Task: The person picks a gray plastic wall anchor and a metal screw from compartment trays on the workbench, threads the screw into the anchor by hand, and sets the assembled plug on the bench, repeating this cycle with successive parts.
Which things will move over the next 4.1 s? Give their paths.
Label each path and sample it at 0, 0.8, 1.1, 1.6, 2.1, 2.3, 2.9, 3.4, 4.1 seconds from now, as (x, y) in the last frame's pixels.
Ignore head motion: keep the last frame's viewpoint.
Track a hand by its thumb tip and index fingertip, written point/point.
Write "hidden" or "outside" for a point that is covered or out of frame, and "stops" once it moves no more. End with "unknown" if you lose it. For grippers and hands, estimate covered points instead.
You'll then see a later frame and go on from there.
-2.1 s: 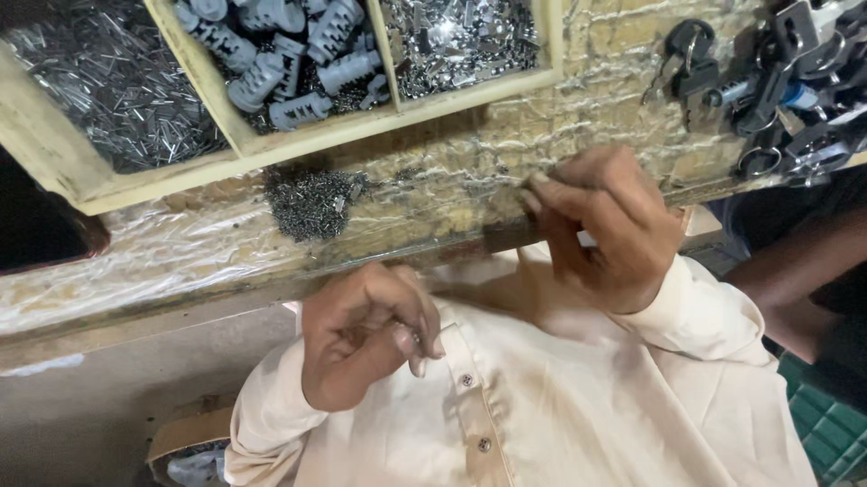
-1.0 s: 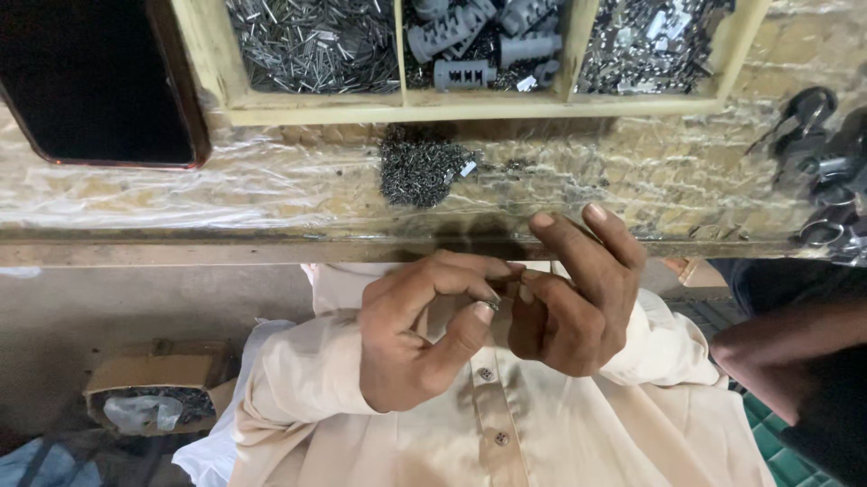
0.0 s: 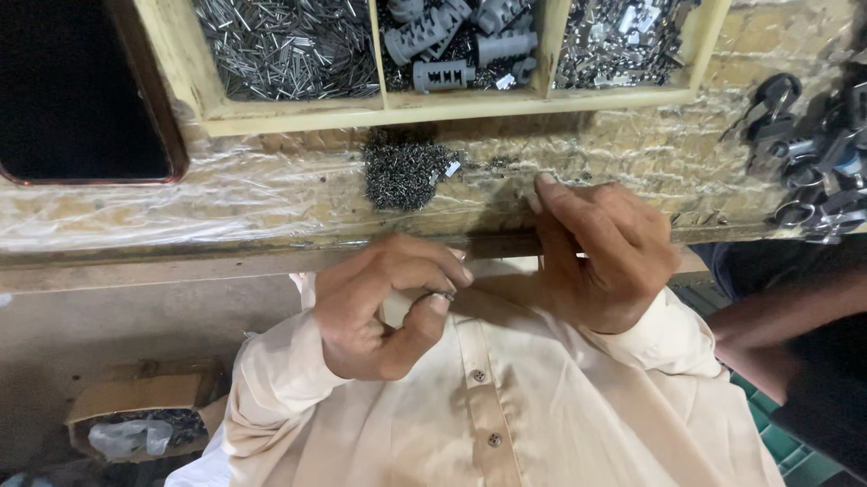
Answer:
small metal lock insert: (446, 296) (496, 292) (505, 284) (505, 292) (458, 248) (467, 255) (452, 295) (486, 286) (498, 284)
left hand: (442, 292)/(439, 281) (486, 298)/(481, 282) (491, 296)/(487, 279) (484, 297)/(485, 284) (450, 261)/(444, 246) (458, 264)/(453, 248) (439, 294)/(441, 286) (472, 282)/(473, 275) (483, 292)/(488, 281)
right hand: (532, 208)/(544, 188) (515, 300)/(529, 276) (531, 284)/(532, 274) (532, 285)/(532, 275) (418, 131)/(383, 92) (423, 99)/(392, 58) (508, 262)/(519, 246) (516, 276)/(525, 274) (528, 286)/(538, 280)

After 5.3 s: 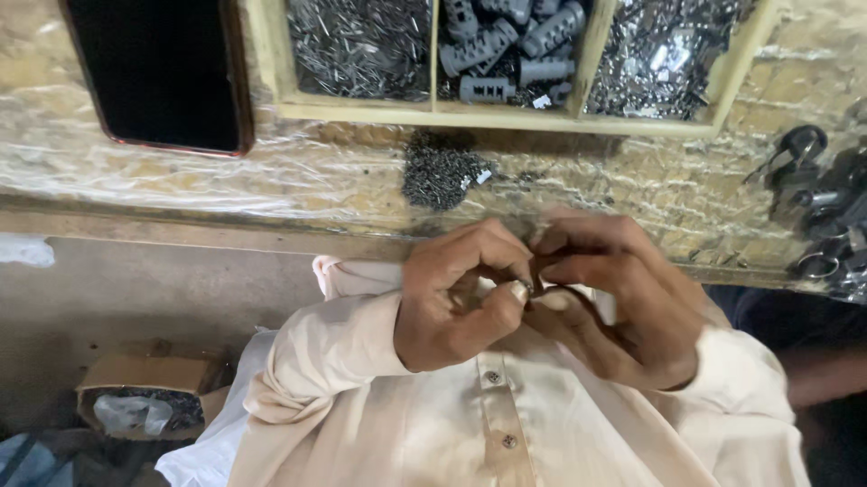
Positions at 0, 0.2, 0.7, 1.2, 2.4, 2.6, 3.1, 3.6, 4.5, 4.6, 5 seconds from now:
small metal lock insert: (524, 287) (498, 286) (511, 291) (514, 331) hidden hidden hidden hidden hidden hidden hidden
gray slotted plastic cylinder: (474, 49) (474, 49) (498, 56) (538, 307) (514, 336) (511, 329) (490, 329) (511, 273) (491, 277) (491, 275) (488, 269)
shiny blue cap: hidden hidden hidden hidden hidden hidden hidden hidden (539, 280) (549, 284) (521, 277)
left hand: (499, 295)/(505, 284) (482, 286)/(489, 274) (493, 294)/(502, 283) (499, 330)/(506, 319) (490, 340)/(477, 329) (489, 333)/(477, 320) (511, 331)/(512, 305) (503, 287)/(505, 286) (492, 285)/(483, 278) (491, 286)/(485, 280) (485, 283)/(489, 275)
right hand: (543, 263)/(568, 238) (567, 141)/(555, 106) (555, 128)/(557, 87) (572, 315)/(560, 279) (524, 341)/(534, 312) (536, 327)/(532, 303) (569, 286)/(560, 268) outside (543, 302)/(553, 269) (542, 294)/(548, 265) (541, 302)/(546, 268)

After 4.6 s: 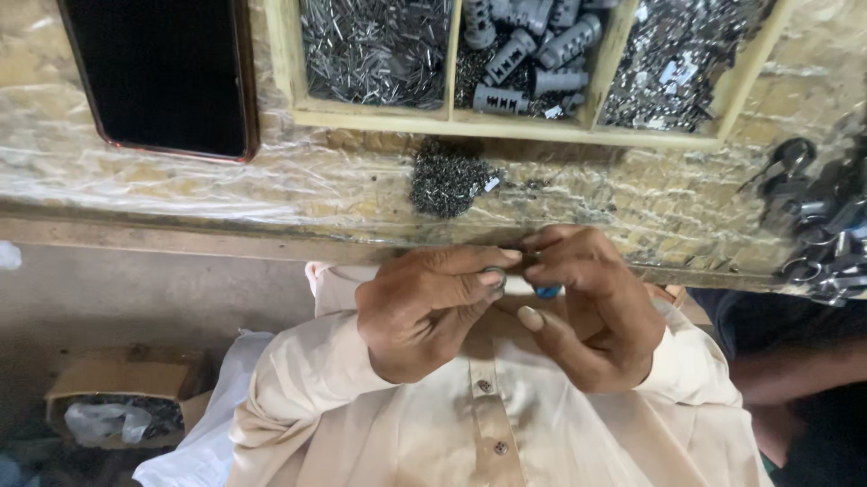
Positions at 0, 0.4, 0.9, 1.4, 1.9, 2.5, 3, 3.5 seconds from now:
shiny blue cap: (547, 289) (517, 282) (502, 312) (485, 345) (497, 296) (531, 335) hidden hidden
black-headed key with ring: (788, 160) (788, 160) (788, 160) (788, 160) (541, 328) (570, 344) (556, 331) hidden
left hand: (489, 291)/(485, 286) (484, 288)/(491, 281) (487, 307)/(487, 264) (486, 357)/(497, 328) (483, 293)/(502, 269) (500, 336)/(524, 303) (518, 334)/(538, 302) (385, 314)/(374, 310)
right hand: (539, 299)/(547, 271) (537, 306)/(543, 273) (504, 313)/(510, 301) (705, 215)/(768, 179) (576, 332)/(584, 310) (560, 328)/(563, 316) (536, 329)/(545, 332) (624, 331)/(627, 316)

